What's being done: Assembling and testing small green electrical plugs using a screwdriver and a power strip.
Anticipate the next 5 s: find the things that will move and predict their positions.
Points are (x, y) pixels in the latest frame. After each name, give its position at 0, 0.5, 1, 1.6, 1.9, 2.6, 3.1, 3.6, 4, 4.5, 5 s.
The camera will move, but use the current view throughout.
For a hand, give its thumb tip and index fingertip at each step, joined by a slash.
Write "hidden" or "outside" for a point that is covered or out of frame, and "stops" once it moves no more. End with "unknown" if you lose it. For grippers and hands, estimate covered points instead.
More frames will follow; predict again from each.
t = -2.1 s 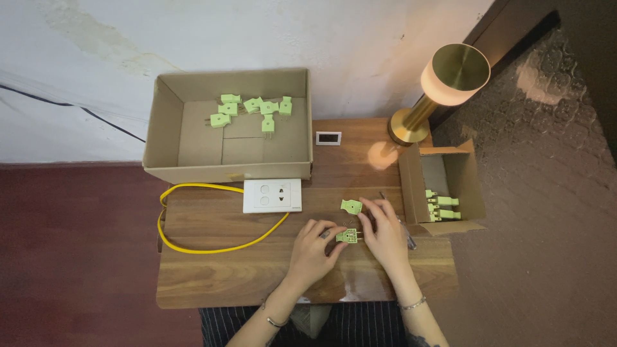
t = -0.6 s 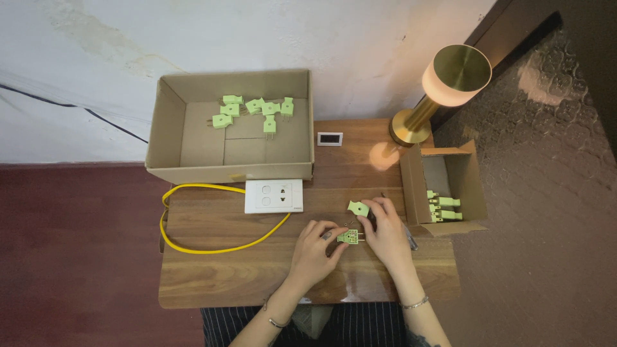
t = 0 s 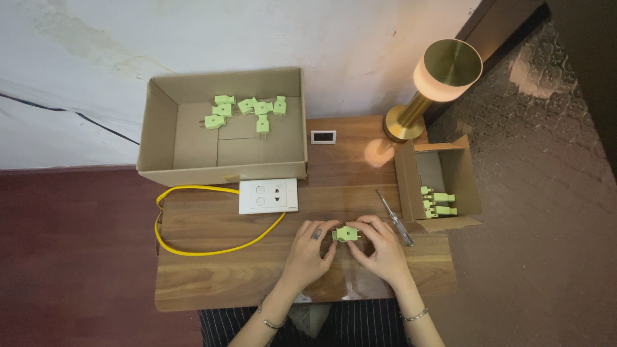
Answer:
left hand: (335, 243)/(339, 223) (334, 241)/(339, 224) (335, 242)/(339, 227) (333, 241)/(339, 230) (333, 241)/(340, 231) (341, 240)/(339, 236) (342, 247)/(338, 242) (339, 224)/(339, 222) stops
right hand: (350, 242)/(348, 225) (347, 244)/(345, 227) (347, 244)/(345, 226) (347, 244)/(345, 228) (348, 245)/(346, 229) (349, 244)/(348, 236) (351, 244)/(351, 240) stops

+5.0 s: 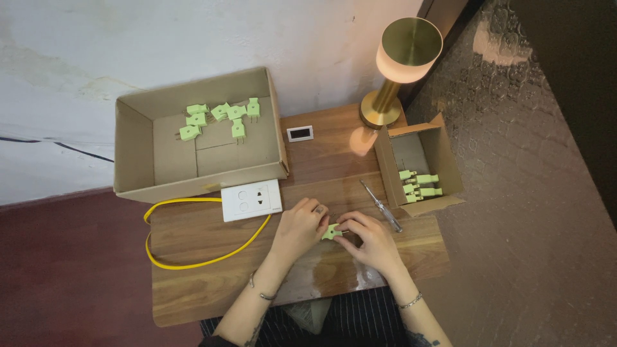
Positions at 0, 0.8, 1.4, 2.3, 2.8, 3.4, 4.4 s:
green plug body with prongs: (332, 232) (335, 230) (333, 231) (328, 232) (321, 220) (334, 225) (337, 231)
left hand: (325, 219)/(322, 217) (328, 237)/(327, 232) (327, 240)/(327, 237) (329, 243)/(328, 234) (313, 222)/(320, 220) (325, 226)/(324, 231) (330, 230)/(330, 235)
right hand: (338, 239)/(339, 233) (338, 239)/(338, 232) (338, 239)/(338, 233) (342, 219)/(337, 216) (339, 215)/(341, 214) (342, 230)/(339, 227) (342, 233)/(339, 231)

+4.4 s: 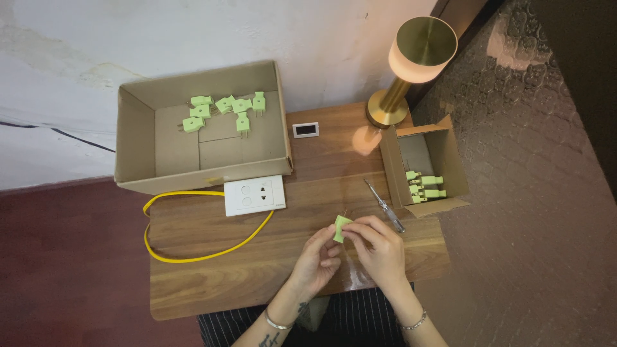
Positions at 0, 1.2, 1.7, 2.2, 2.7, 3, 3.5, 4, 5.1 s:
green plug body with prongs: (341, 228) (336, 221) stops
clear-handled tester screwdriver: (385, 207) (384, 205) (384, 213) (372, 240) (368, 242) (368, 242) (362, 239) stops
left hand: (334, 227)/(333, 232) (336, 229)/(337, 224) stops
right hand: (347, 231)/(344, 229) (386, 226)/(390, 220) (393, 228)/(399, 219) (387, 251)/(386, 243) (380, 253)/(381, 245) (377, 253)/(379, 244) (360, 248)/(372, 241) (360, 245)/(361, 241) (359, 241)/(368, 233)

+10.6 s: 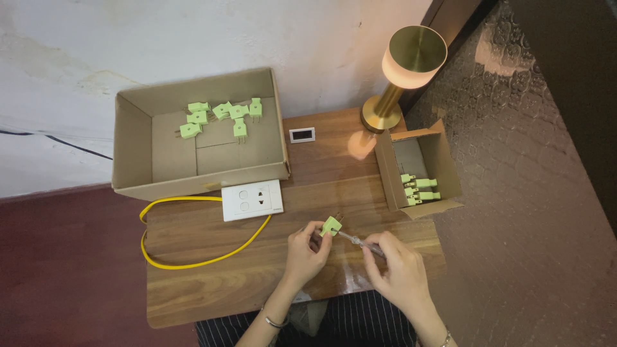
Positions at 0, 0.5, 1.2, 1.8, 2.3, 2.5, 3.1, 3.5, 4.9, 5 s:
right hand: (366, 250)/(367, 247) (363, 246)/(369, 245) (358, 247)/(365, 246) (354, 246)/(366, 246) (360, 250)/(362, 248) (359, 248)/(363, 244) (357, 250)/(364, 247) (362, 249)/(363, 248) (350, 243)/(362, 247) (350, 243)/(364, 247)

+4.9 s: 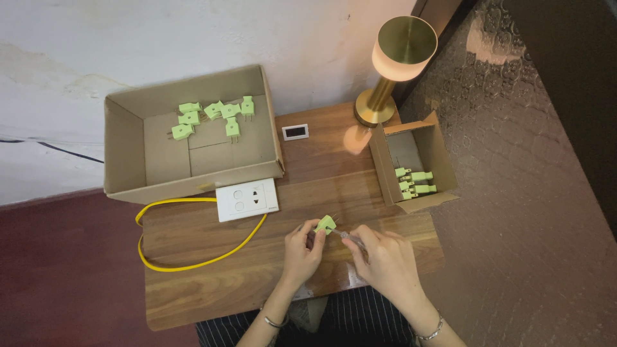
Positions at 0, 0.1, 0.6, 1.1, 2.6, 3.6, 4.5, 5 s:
green plug body with prongs: (326, 225) (326, 224) (323, 223) (327, 219) hidden (424, 167) stops
clear-handled tester screwdriver: (351, 238) (351, 238) (368, 224) (363, 218) (369, 221) stops
left hand: (323, 229)/(327, 227) (323, 229)/(326, 226) (320, 229)/(320, 226) (327, 225)/(326, 220) (402, 164)/(415, 169) (392, 170)/(408, 168) (396, 168)/(403, 176) (401, 168)/(406, 175)
right hand: (345, 240)/(357, 243) (345, 240)/(359, 244) (371, 230)/(370, 227) (363, 228)/(371, 229) stops

